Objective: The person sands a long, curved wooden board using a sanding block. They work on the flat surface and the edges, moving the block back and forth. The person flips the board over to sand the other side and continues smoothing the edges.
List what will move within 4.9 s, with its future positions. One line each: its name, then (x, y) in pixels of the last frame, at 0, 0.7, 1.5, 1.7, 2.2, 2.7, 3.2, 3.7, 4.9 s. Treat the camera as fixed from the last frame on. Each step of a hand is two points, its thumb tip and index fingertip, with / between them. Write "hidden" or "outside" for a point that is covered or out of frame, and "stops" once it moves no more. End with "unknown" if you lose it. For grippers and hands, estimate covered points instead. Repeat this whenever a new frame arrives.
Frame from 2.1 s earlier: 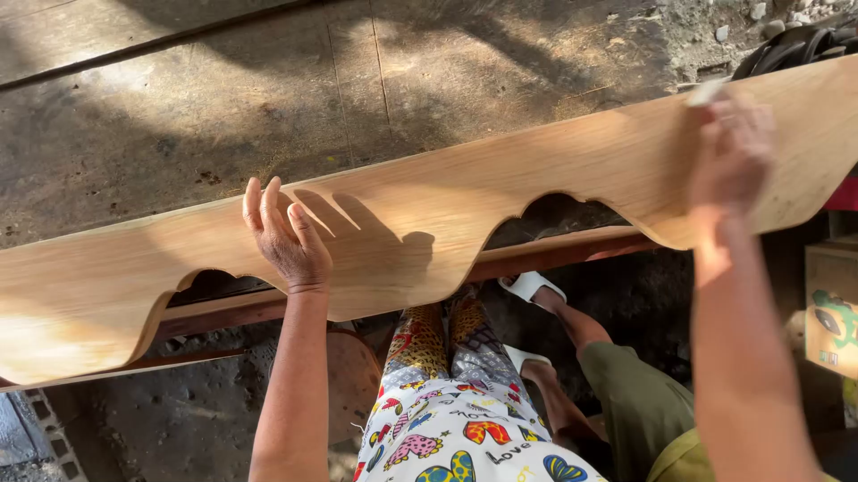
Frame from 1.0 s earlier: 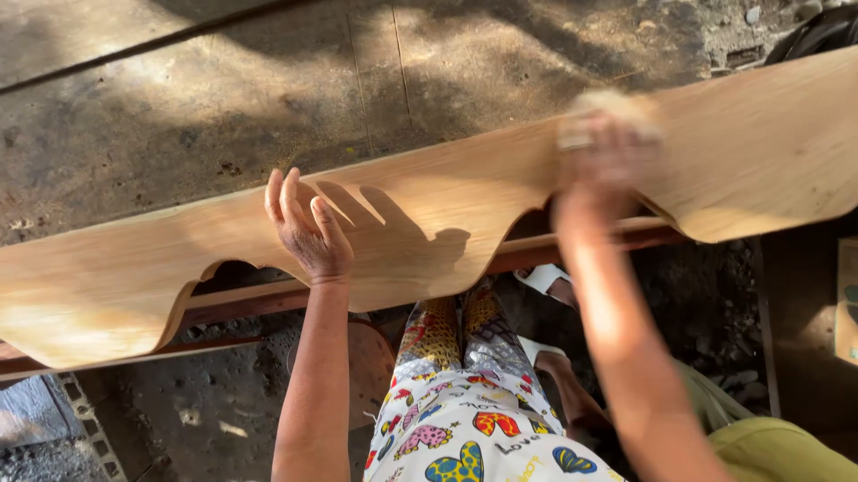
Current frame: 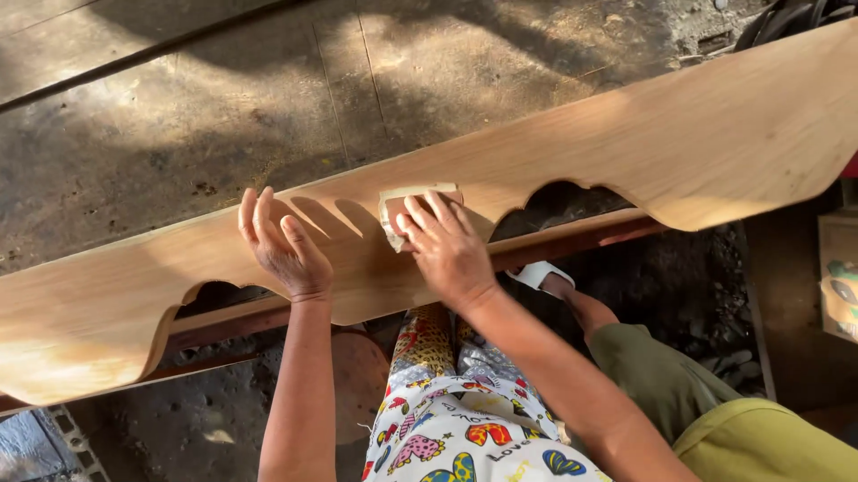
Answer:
sanding block with brown sandpaper: (421, 213) (488, 161) (665, 167) (751, 162) (696, 183) (658, 117) (583, 133) (419, 199) (446, 201)
left hand: (288, 222)/(272, 192) (291, 223)/(273, 193) (289, 219)/(275, 191) (290, 220)/(276, 192) (293, 219)/(279, 191) (291, 224)/(275, 193) (282, 232)/(269, 200) (284, 229)/(267, 199) (468, 242)/(452, 182)
right hand: (418, 239)/(407, 217) (470, 199)/(468, 182) (648, 185)/(675, 165) (751, 180)/(765, 164) (684, 200)/(697, 179) (675, 135)/(666, 111) (580, 156)/(572, 132) (419, 214)/(406, 182) (477, 229)/(453, 221)

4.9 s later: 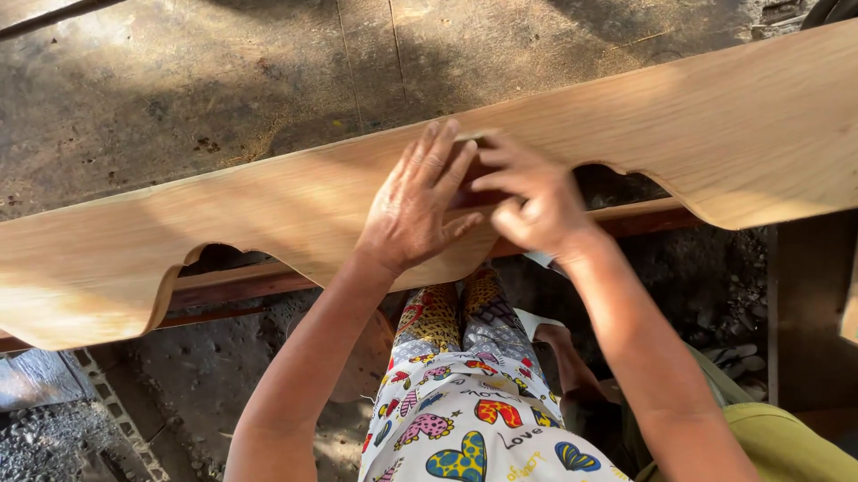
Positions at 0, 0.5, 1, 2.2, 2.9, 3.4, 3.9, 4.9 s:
sanding block with brown sandpaper: (466, 167) (511, 142) (488, 144) (480, 182) (395, 234) (521, 176) (562, 139) (596, 115)
left hand: (486, 215)/(474, 146) (514, 208)/(483, 162) (509, 173)/(520, 129) (500, 214)/(528, 186) (424, 260)/(443, 238) (537, 209)/(563, 185) (584, 170)/(617, 142) (606, 155)/(639, 133)
right hand: (498, 201)/(472, 191) (641, 152)/(633, 120) (595, 158)/(580, 129) (765, 208)/(776, 200) (792, 192)/(783, 175) (801, 187)/(794, 176) (788, 187)/(788, 170) (785, 197)/(786, 182)

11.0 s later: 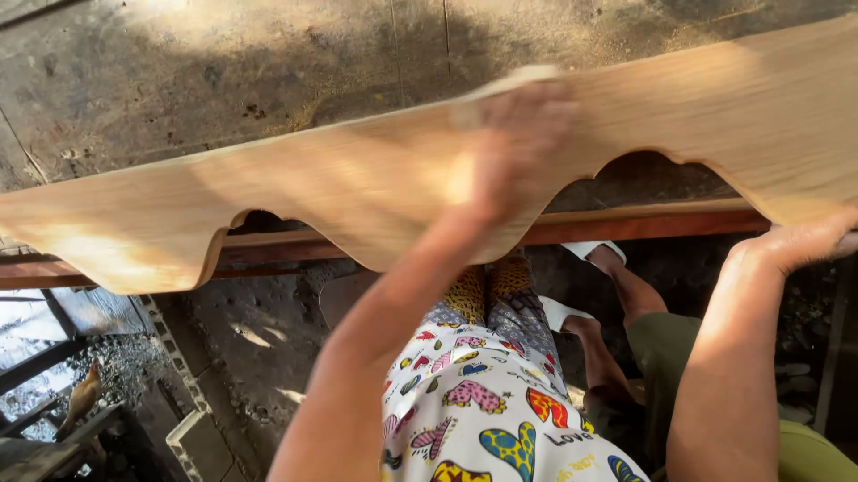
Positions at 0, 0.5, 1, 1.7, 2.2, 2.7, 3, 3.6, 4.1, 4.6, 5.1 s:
sanding block with brown sandpaper: (512, 107) (344, 163) (536, 181) (558, 195) (404, 230) (685, 107) (469, 162) (698, 81) (633, 93) (490, 131) (781, 79)
left hand: (531, 145)/(563, 108) (365, 193)/(389, 165) (566, 214)/(578, 179) (572, 226)/(603, 201) (422, 248)/(444, 235) (684, 154)/(728, 132) (509, 195)/(521, 166) (704, 128)/(760, 103) (662, 139)/(700, 104) (520, 174)/(549, 145) (797, 123)/(837, 95)

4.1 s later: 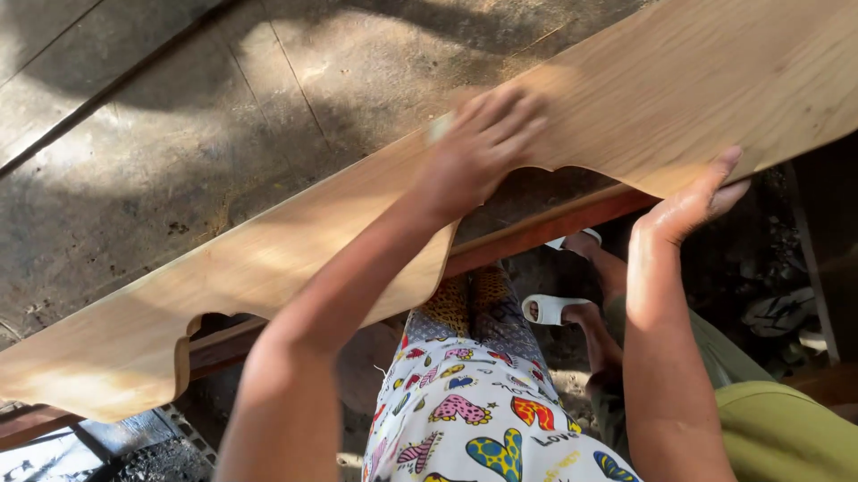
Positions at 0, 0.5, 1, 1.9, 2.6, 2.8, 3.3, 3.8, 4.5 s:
sanding block with brown sandpaper: (485, 127) (371, 195) (612, 78) (572, 83) (542, 89) (447, 179) (483, 170) (345, 275) (356, 252)
left hand: (526, 158)/(542, 122) (413, 223)/(427, 193) (638, 111)/(662, 79) (592, 125)/(617, 95) (591, 118)/(601, 83) (473, 207)/(494, 183) (502, 193)/(531, 169) (370, 295)/(387, 277) (391, 275)/(406, 253)

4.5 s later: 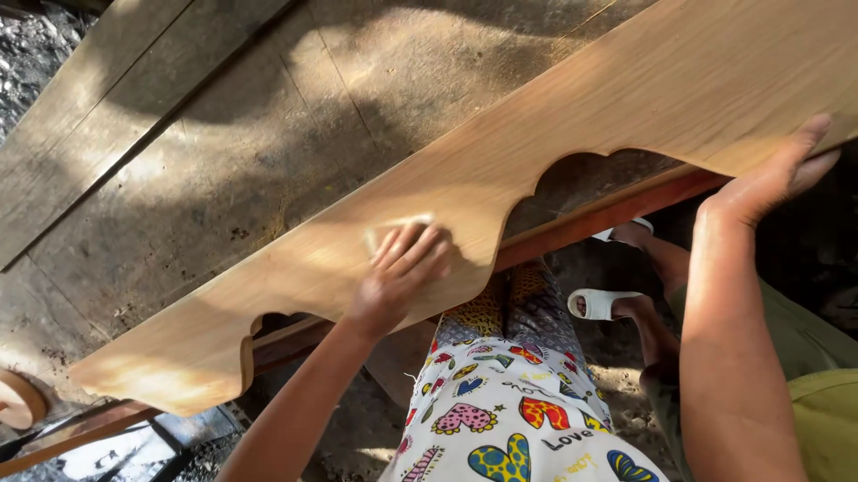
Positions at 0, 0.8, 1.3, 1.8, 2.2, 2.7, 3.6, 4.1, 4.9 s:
sanding block with brown sandpaper: (406, 244) (450, 189) (638, 34) (402, 238) (701, 55) (520, 149) (752, 23) outside (692, 72)
left hand: (441, 266)/(456, 243) (491, 216)/(501, 187) (650, 67)/(692, 20) (425, 255)/(442, 233) (753, 96)/(784, 58) (545, 188)/(582, 152) (567, 159)/(521, 85) (418, 218)/(374, 186) (418, 217)/(375, 185)
right hand: (826, 129)/(829, 110) (826, 128)/(834, 109) (827, 130)/(827, 113) (823, 132)/(827, 115) (825, 139)/(824, 122) (831, 138)/(837, 119) (683, 51)/outside outside (656, 84)/(678, 43)

